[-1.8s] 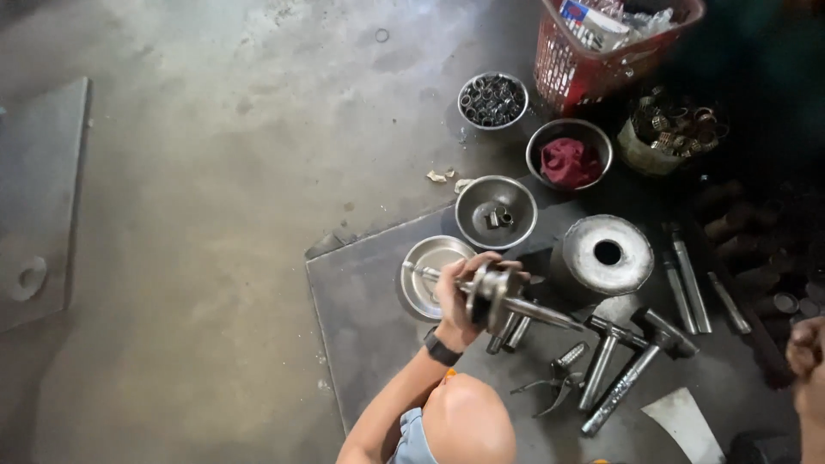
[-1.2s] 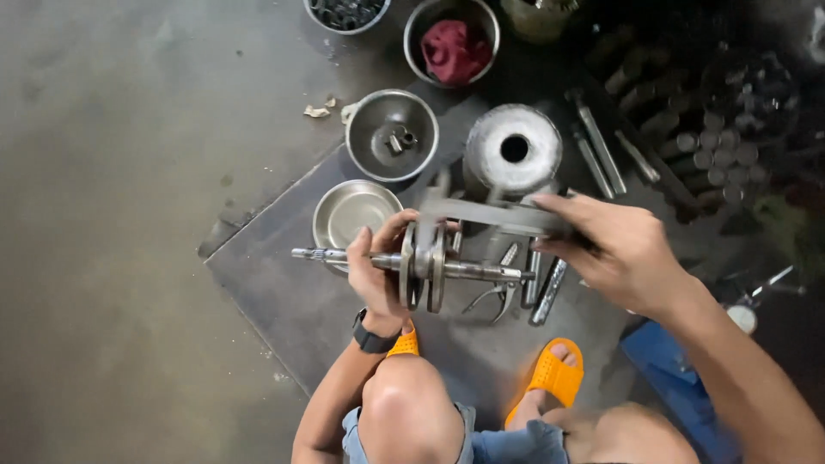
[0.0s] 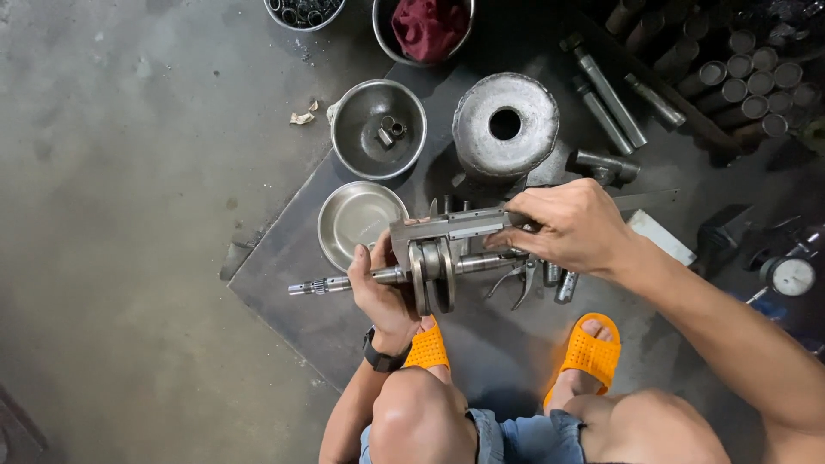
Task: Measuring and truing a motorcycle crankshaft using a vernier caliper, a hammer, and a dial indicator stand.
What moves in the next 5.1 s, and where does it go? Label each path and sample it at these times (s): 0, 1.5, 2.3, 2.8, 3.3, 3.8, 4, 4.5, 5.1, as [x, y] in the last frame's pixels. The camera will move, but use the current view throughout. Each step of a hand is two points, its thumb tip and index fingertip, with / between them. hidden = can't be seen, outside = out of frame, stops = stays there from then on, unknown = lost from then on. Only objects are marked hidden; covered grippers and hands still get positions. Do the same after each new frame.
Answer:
steel motorcycle crankshaft: [431, 272] [503, 110] [515, 123] stops
vernier caliper: [516, 218] hidden hidden hidden hidden [706, 36] stops
large steel hammer: [584, 226] [584, 226] [584, 226] [584, 226] [590, 220] [677, 237] [671, 245] [652, 246] [681, 34]
long steel punch rod: [449, 209] [449, 209] [449, 209] [453, 234] [446, 245] [571, 37] [563, 47] [551, 71] [554, 83]
left hand: [360, 242]/[408, 216] [497, 66]/[504, 72] [541, 133]/[508, 92] [461, 240]/[445, 237] [461, 265]/[461, 247] [601, 70]/[591, 63] [584, 82]/[579, 68] [568, 101]/[557, 91] [553, 112]/[552, 95]

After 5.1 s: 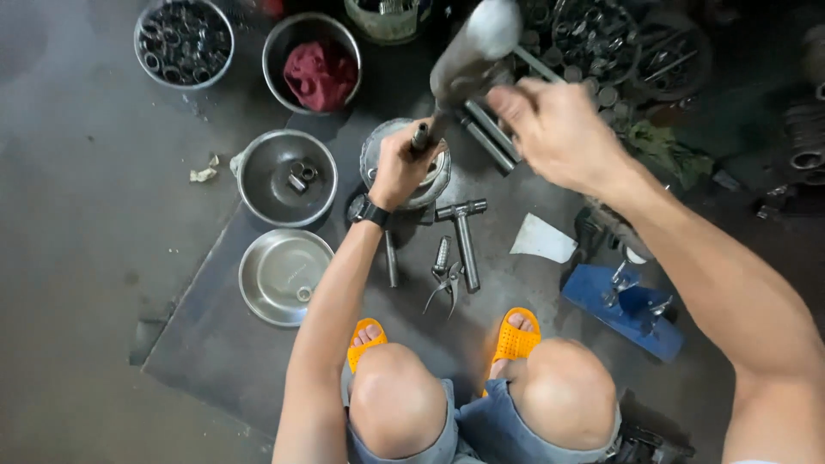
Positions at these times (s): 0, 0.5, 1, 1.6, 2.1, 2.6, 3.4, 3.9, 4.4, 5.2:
steel motorcycle crankshaft: [412, 159] [412, 159] [412, 159] [412, 159] [412, 159] [396, 173] [376, 281] [386, 279] stops
vernier caliper: [539, 67] [539, 67] [539, 67] [539, 67] [551, 72] [620, 82] [461, 215] [471, 210] [477, 210] [473, 202]
large steel hammer: [513, 98] [607, 151] [553, 221] [497, 234] stops
long steel punch rod: [441, 122] [443, 123] [434, 95] [418, 290] [425, 285] stops
left hand: [445, 145]/[441, 132] [442, 145]/[435, 125] [456, 130]/[454, 109] [429, 302]/[415, 295] [389, 184]/[382, 167] [392, 157]/[391, 141] [323, 268]/[355, 240] [337, 261]/[372, 232] [338, 261]/[365, 232] [338, 258]/[360, 236]
right hand: [504, 87]/[517, 133] [678, 25]/[623, 82] [556, 198]/[544, 216] [516, 199]/[521, 204] [554, 86]/[557, 67] [582, 115]/[603, 96] [440, 234]/[429, 200] [440, 236]/[456, 226] [446, 237]/[461, 231] [440, 234]/[462, 230]

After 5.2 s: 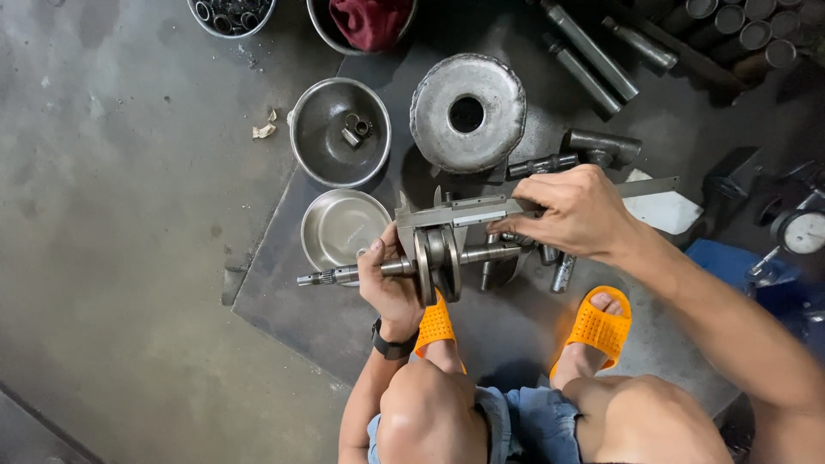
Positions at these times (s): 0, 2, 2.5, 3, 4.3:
steel motorcycle crankshaft: [436, 264] [419, 263] [417, 129] [461, 110] [464, 117]
vernier caliper: [526, 205] hidden outside stops
large steel hammer: [584, 202] [584, 202] [584, 202] [584, 202] [620, 213]
long steel punch rod: [489, 264] [489, 264] [489, 264] [489, 264] [421, 81]
left hand: [374, 243]/[401, 216] [368, 252]/[390, 230] [367, 107]/[397, 82] [477, 75]/[466, 83] [490, 122]/[455, 142]
right hand: [492, 223]/[525, 216] outside [635, 254]/[630, 251] [596, 281]/[589, 278] [613, 174]/[612, 186]

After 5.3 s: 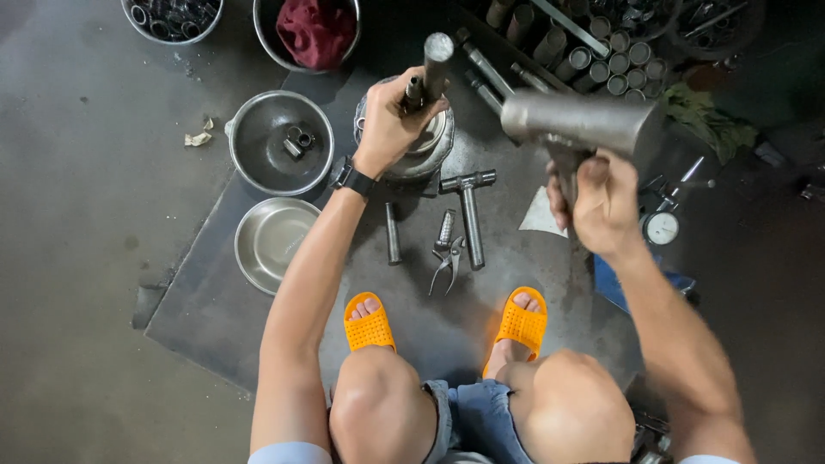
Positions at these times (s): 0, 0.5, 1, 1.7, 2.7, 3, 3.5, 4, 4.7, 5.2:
steel motorcycle crankshaft: [418, 126] [418, 126] [418, 126] [418, 126] [418, 126] [407, 131] [323, 260] [349, 273] [361, 272] [349, 267]
vernier caliper: [562, 21] hidden hidden hidden [574, 23] [613, 39] [437, 190] [416, 208] [428, 208] [522, 21]
large steel hammer: [574, 161] [540, 56] [557, 74] [517, 208] [504, 208] stops
long steel punch rod: [436, 71] [444, 68] [451, 84] [404, 212] [429, 237] stops
left hand: [451, 105]/[442, 89] [446, 109]/[428, 107] [449, 114]/[443, 94] [443, 238]/[424, 215] [427, 123]/[387, 79] [415, 111]/[404, 103] [255, 257]/[302, 219] [276, 258]/[329, 225] [291, 253]/[337, 223] [303, 250]/[339, 231]
right hand: [596, 157]/[552, 177] outside/[520, 67] [532, 43]/[543, 109] [510, 200]/[526, 188] [577, 41]/[588, 34] [578, 102]/[596, 75] [447, 211]/[447, 166] [403, 231]/[391, 195] [411, 229]/[421, 215] [498, 71]/[522, 31]

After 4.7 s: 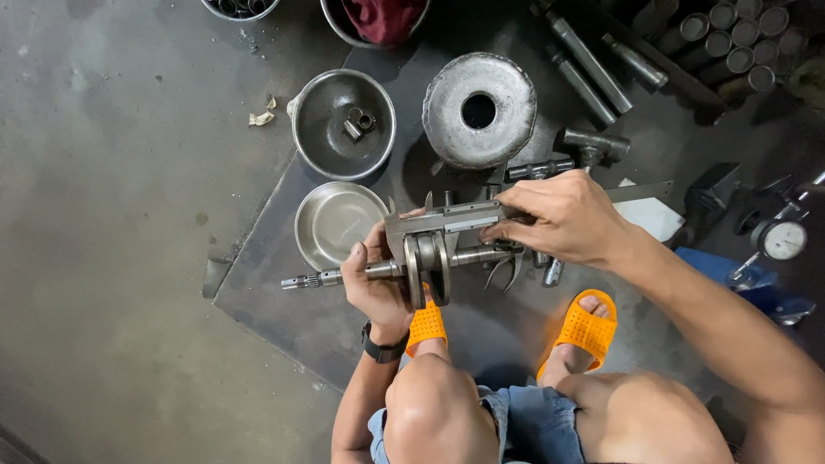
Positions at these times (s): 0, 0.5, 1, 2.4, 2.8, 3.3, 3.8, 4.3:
steel motorcycle crankshaft: [425, 267] [409, 258] [369, 316] [328, 342] [309, 343] [256, 248] [321, 226] [321, 244]
vernier caliper: [516, 209] outside outside outside stops
dark grey rag: hidden hidden hidden [377, 161] [377, 161] [548, 159] [361, 231] [389, 241]
red rag: [384, 18] [384, 18] [384, 18] [351, 8] [364, 23] stops
left hand: [358, 246]/[405, 215] [365, 240]/[403, 221] [337, 297]/[366, 280] [283, 337]/[313, 312] [268, 340]/[290, 311] [196, 269]/[208, 234] [280, 241]/[300, 188] [278, 221]/[312, 197]
right hand: [488, 228]/[498, 211] [604, 41]/outside outside [343, 11]/outside [417, 201]/[421, 155] [505, 172]/[544, 136] [290, 247]/[324, 230] [371, 205]/[362, 194]

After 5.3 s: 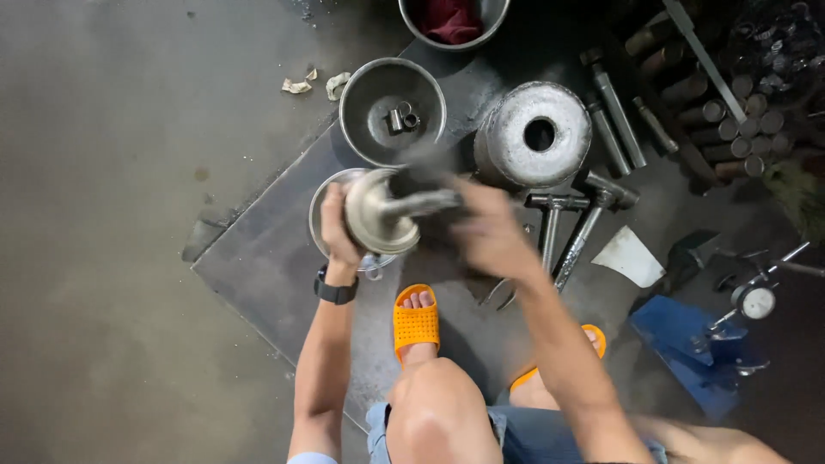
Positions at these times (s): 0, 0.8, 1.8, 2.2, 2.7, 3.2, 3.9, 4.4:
steel motorcycle crankshaft: [383, 211] [376, 195] [296, 252] [478, 218] [786, 378] [817, 436] [765, 374] [715, 355]
dark grey rag: [438, 206] [393, 227] [458, 6] outside outside hidden hidden hidden
left hand: [322, 178]/[368, 178] [344, 183]/[358, 163] [232, 241]/[263, 253] [464, 163]/[539, 187] [718, 323]/[734, 317] [696, 371]/[699, 348] [698, 331]/[685, 336] [680, 325]/[669, 327]
right hand: [418, 214]/[411, 199] [390, 248]/[381, 203] [421, 9]/[449, 9] [551, 168]/[509, 162] outside outside outside/[815, 374] [811, 430]/[756, 402]

